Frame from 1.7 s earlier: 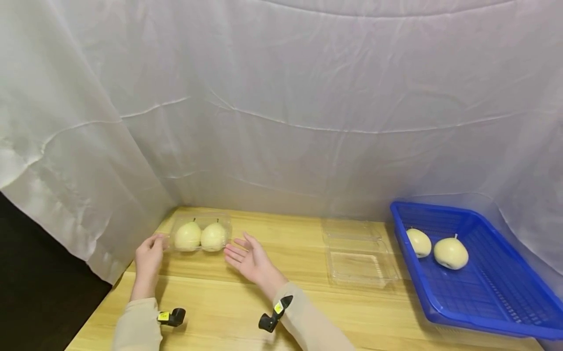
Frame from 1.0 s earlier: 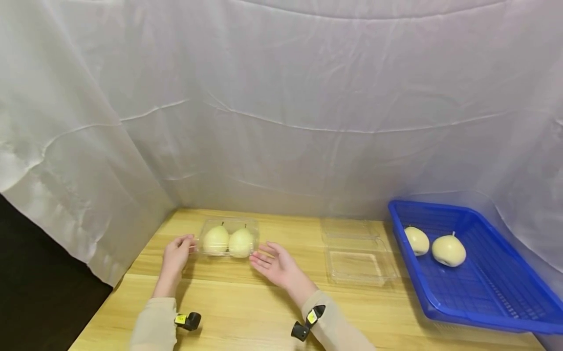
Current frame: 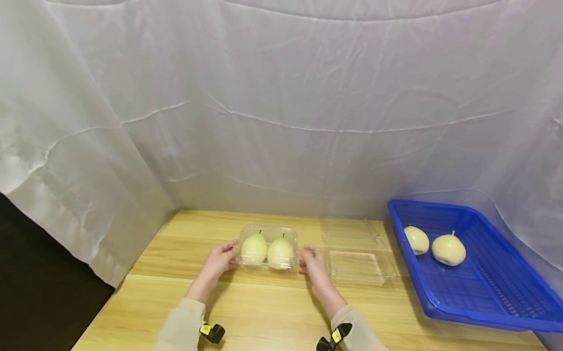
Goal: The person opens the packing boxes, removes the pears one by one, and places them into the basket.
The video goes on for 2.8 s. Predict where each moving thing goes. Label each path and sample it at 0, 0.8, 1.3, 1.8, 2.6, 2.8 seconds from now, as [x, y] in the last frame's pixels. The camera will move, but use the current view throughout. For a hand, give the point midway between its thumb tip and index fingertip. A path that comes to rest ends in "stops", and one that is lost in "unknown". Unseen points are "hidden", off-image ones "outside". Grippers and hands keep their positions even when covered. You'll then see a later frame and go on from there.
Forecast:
clear plastic clamshell box: [268, 249] [285, 254] [287, 255] stops
pale yellow pear: [281, 253] [298, 259] [300, 260] stops
empty clear plastic clamshell box: [357, 253] [372, 255] stops
left hand: [239, 246] [255, 253] [258, 254] [258, 254] [258, 259] [268, 273]
right hand: [304, 250] [327, 236] [316, 240] [313, 247] stops

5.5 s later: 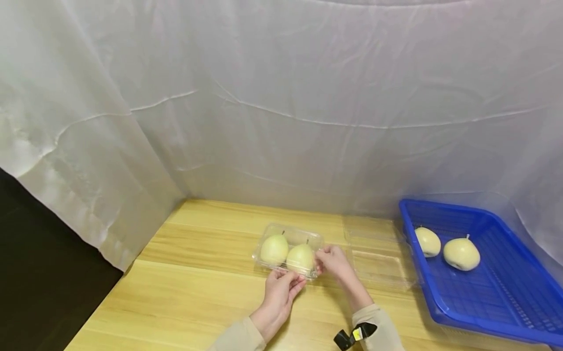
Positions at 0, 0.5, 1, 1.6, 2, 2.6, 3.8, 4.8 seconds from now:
left hand: [297, 271] [301, 273] [297, 272] [281, 268] stops
right hand: [318, 257] [316, 250] [317, 248] [319, 249] [321, 244] [303, 259] [303, 251] [316, 238]

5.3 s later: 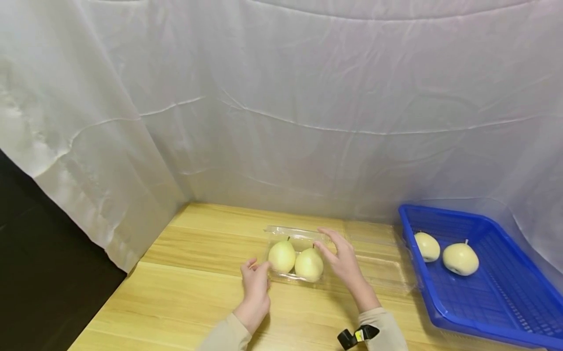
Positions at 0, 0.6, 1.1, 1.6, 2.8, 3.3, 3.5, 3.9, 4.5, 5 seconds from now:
left hand: [266, 261] [256, 236] [263, 233] [269, 243] [270, 249] stops

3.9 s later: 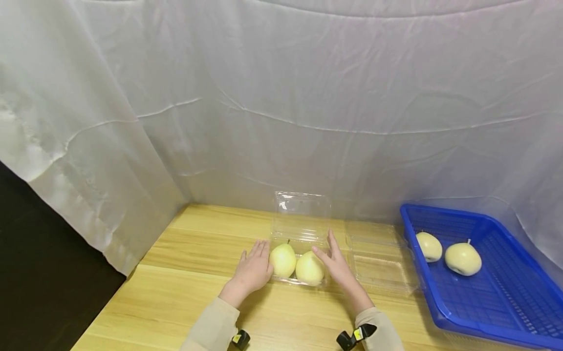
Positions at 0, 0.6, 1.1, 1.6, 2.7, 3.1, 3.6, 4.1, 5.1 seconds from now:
right hand: [324, 237] [324, 237] [323, 239] [323, 241] [317, 242] [309, 259] [306, 263] [303, 264] [302, 260]

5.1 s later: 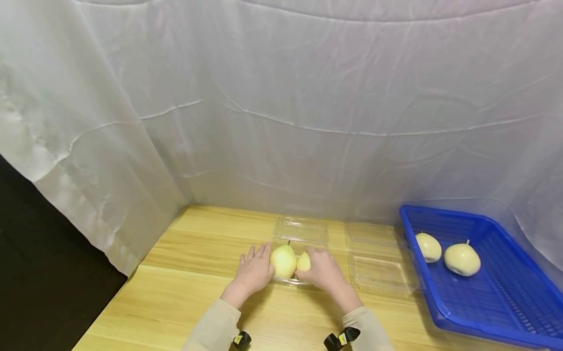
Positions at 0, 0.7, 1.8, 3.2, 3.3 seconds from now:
pale yellow pear: [310, 264] [310, 259] [320, 245] [350, 228] [353, 227]
right hand: [303, 260] [304, 252] [314, 240] [346, 223] [349, 222]

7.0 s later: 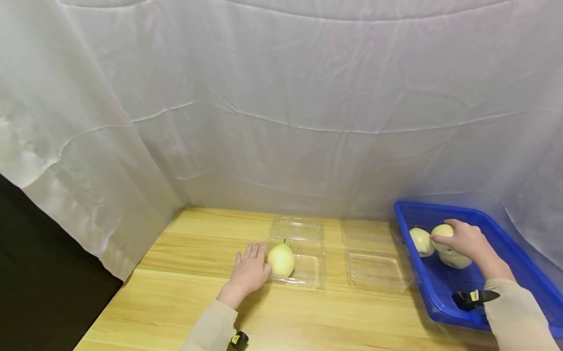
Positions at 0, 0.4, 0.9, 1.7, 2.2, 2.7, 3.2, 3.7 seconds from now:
pale yellow pear: [443, 237] [444, 242] [447, 248] [448, 253] [448, 254] stops
right hand: [441, 230] [440, 233] [443, 240] [439, 246] [439, 248] [440, 246] [443, 243] [443, 241]

